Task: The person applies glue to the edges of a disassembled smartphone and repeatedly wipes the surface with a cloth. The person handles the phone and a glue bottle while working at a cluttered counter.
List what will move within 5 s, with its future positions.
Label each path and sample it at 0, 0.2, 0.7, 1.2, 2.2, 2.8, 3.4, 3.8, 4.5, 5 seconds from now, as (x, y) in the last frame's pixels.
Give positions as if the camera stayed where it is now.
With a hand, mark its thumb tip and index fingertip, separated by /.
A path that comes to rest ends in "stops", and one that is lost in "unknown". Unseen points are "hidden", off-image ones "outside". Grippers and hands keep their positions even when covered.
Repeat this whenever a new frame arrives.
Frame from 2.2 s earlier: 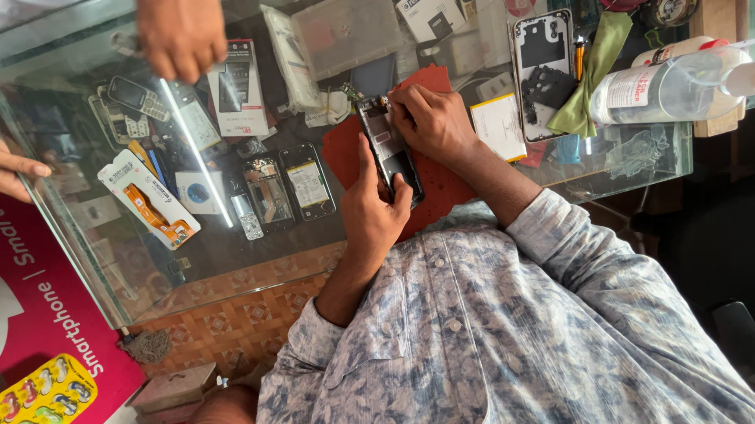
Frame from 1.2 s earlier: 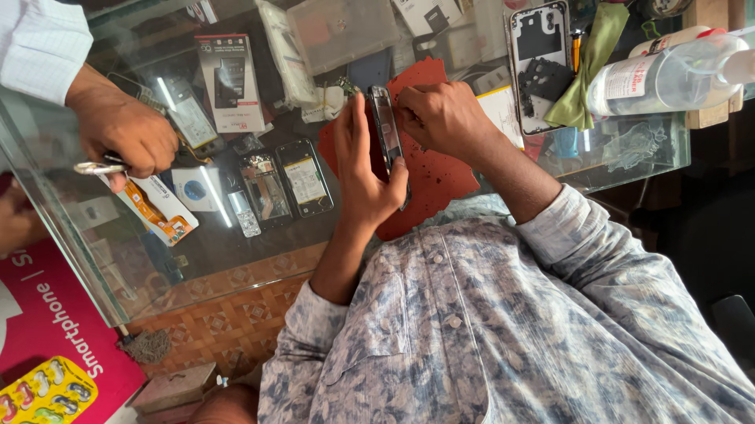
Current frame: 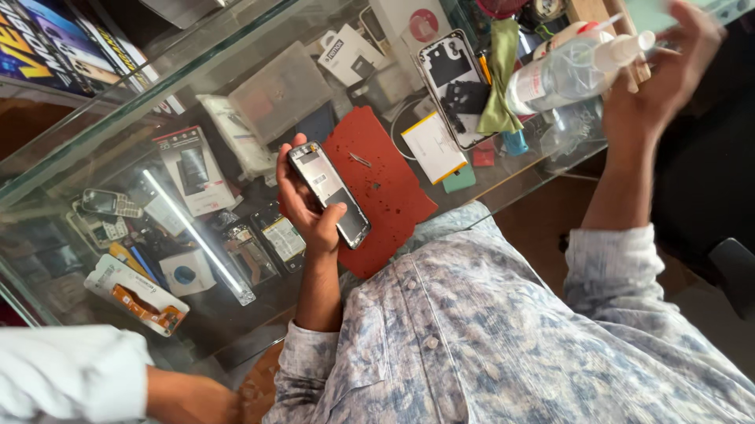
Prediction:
white glue bottle with red cap: (562, 40) (557, 42) (632, 132) (374, 160) (376, 161) (391, 177) (397, 187) (404, 200) (426, 244) (427, 240)
right hand: (601, 70)/(664, 19) (559, 69)/(596, 16) (549, 130)/(583, 94) (369, 173)/(364, 141) (370, 174)/(366, 142) (385, 191)/(384, 159) (391, 200)/(391, 168) (399, 213)/(396, 183) (423, 256)/(414, 226) (424, 255)/(417, 223)

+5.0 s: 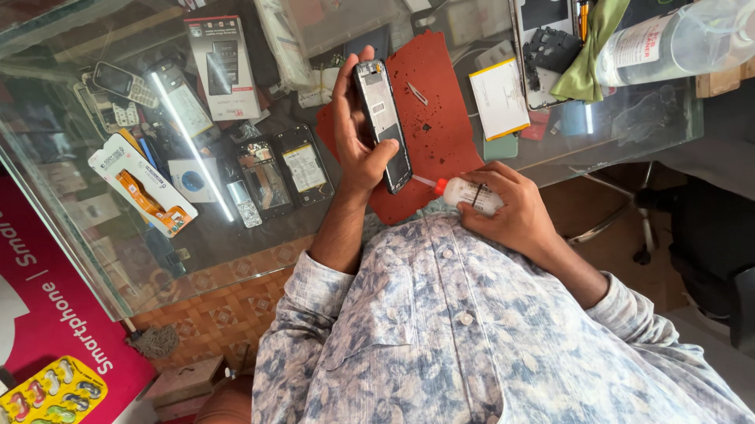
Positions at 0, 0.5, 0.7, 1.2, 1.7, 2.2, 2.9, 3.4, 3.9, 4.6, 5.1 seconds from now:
disassembled smartphone frame: (383, 125) (382, 123) (381, 123) (380, 122) (381, 127) (382, 129) (382, 130) (382, 129) (382, 128) (381, 120) (402, 113)
white glue bottle with red cap: (470, 196) (459, 175) (455, 163) (438, 107) outside outside stops
small thin metal blade: (416, 93) (416, 93) (416, 93) (416, 93) (416, 93) (408, 92) (396, 62) hidden hidden hidden hidden
left hand: (388, 141)/(349, 60) (385, 136)/(348, 57) (384, 134)/(346, 55) (379, 135)/(343, 55) (384, 131)/(344, 60) (381, 135)/(347, 61) (381, 135)/(347, 61) (381, 135)/(348, 59) (382, 135)/(349, 58) (385, 128)/(352, 49) (418, 94)/(400, 59)
right hand: (464, 210)/(464, 175) (451, 188)/(457, 153) (446, 176)/(453, 141) (432, 119)/(440, 83) outside (412, 105)/(417, 97) (403, 77)/(403, 61) (389, 72)/(389, 67) (389, 74)/(390, 69) (390, 79)/(396, 65) (537, 145)/(543, 142)

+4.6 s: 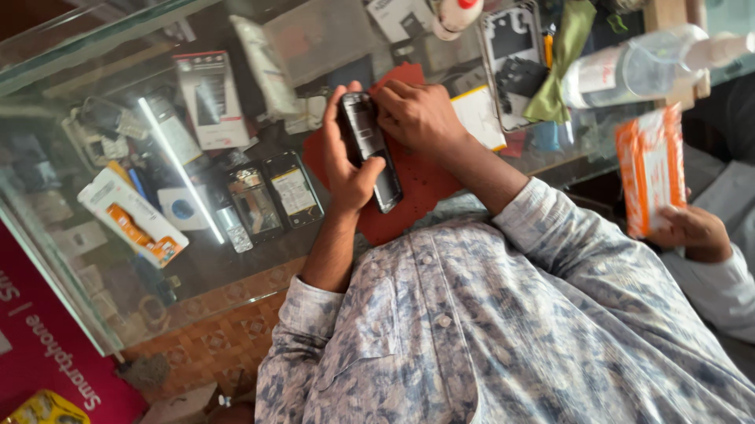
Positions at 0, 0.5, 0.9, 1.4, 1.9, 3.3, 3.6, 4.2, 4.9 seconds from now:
disassembled smartphone frame: (370, 151) (390, 144) (403, 136) (403, 136) (403, 136) (419, 154) stops
small thin metal blade: hidden hidden (698, 249) (675, 182) (475, 135) hidden hidden hidden hidden
orange and white Mercury packet: (651, 171) (651, 171) (669, 144) (569, 164) (287, 192) stops
left hand: (374, 159)/(340, 89) (403, 128)/(385, 98) (636, 168)/(605, 144) (518, 183)/(508, 177) (288, 210)/(273, 208) (416, 140)/(400, 85) (415, 140)/(397, 85) stops
right hand: (377, 114)/(382, 101) (517, 169)/(521, 166) outside/(754, 236) (703, 192)/(700, 201) (482, 140)/(477, 134) (426, 103)/(436, 99) (427, 108)/(432, 103) (435, 154)/(443, 146) (450, 208)/(452, 199)

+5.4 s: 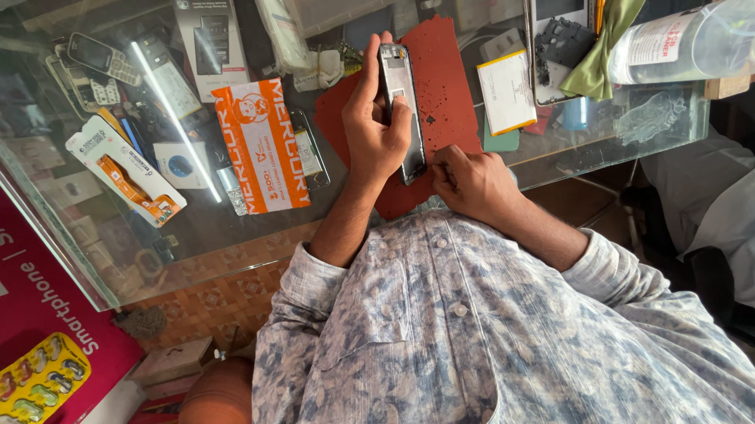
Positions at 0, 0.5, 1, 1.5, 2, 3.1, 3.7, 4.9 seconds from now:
right hand: (436, 174)/(441, 160) (441, 168)/(443, 160) (438, 166)/(441, 159) (419, 54)/(430, 50) (415, 54)/(422, 49) (418, 59)/(422, 56) (420, 58)/(424, 53) (443, 168)/(444, 163)

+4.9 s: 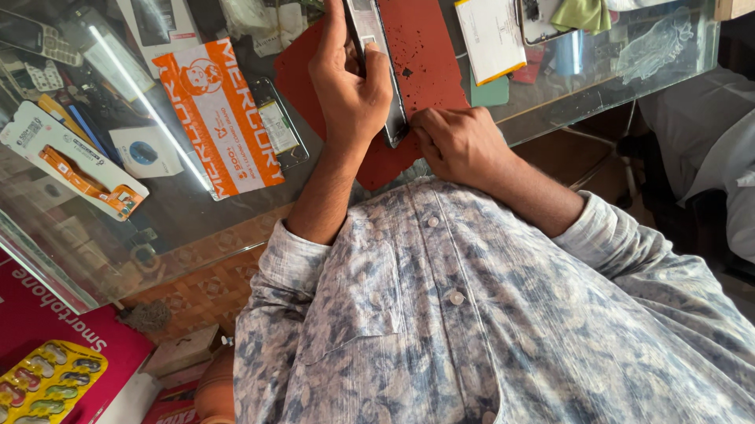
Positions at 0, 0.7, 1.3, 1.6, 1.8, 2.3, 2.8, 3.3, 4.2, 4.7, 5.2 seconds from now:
disassembled smartphone frame: (377, 65) (374, 63) (374, 65) (372, 62) (374, 61) (376, 65) (375, 63) (360, 72) stops
left hand: (371, 47)/outside (371, 50)/outside (370, 57)/outside (369, 49)/outside (370, 49)/outside (369, 46)/outside (368, 45)/outside (351, 63)/(296, 13) (342, 64)/(287, 22) (351, 56)/(311, 10) (349, 54)/(322, 10)
right hand: (420, 130)/(421, 124) outside (392, 3)/outside (396, 11)/outside (397, 17)/(402, 15) (412, 89)/(417, 78) (426, 130)/(428, 125) (425, 117)/(434, 112) (417, 115)/(418, 109) (410, 106)/(413, 101) (388, 75)/(396, 63)

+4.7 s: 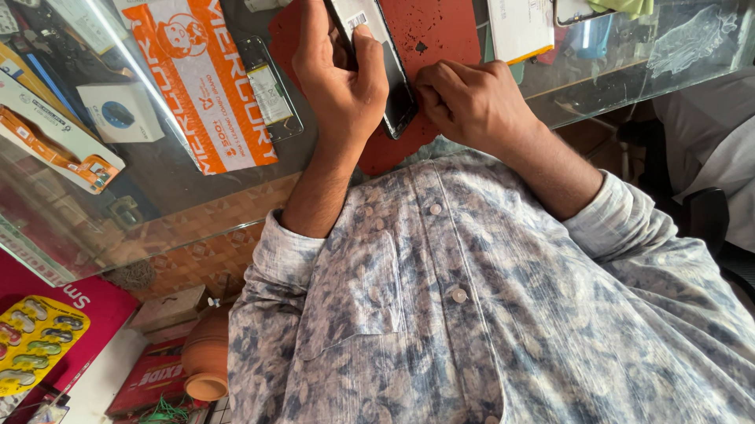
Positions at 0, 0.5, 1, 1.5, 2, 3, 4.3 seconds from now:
disassembled smartphone frame: (372, 52) (373, 48) (361, 39) (361, 49) (359, 49) (357, 40) (330, 53)
left hand: (363, 29)/outside (361, 25)/outside (355, 30)/outside (353, 33)/outside (349, 31)/outside (344, 25)/outside (327, 52)/(267, 11)
right hand: (424, 90)/(428, 85) (403, 53)/(413, 40) (387, 1)/outside outside outside (405, 70)/(406, 62) (452, 92)/(452, 82)

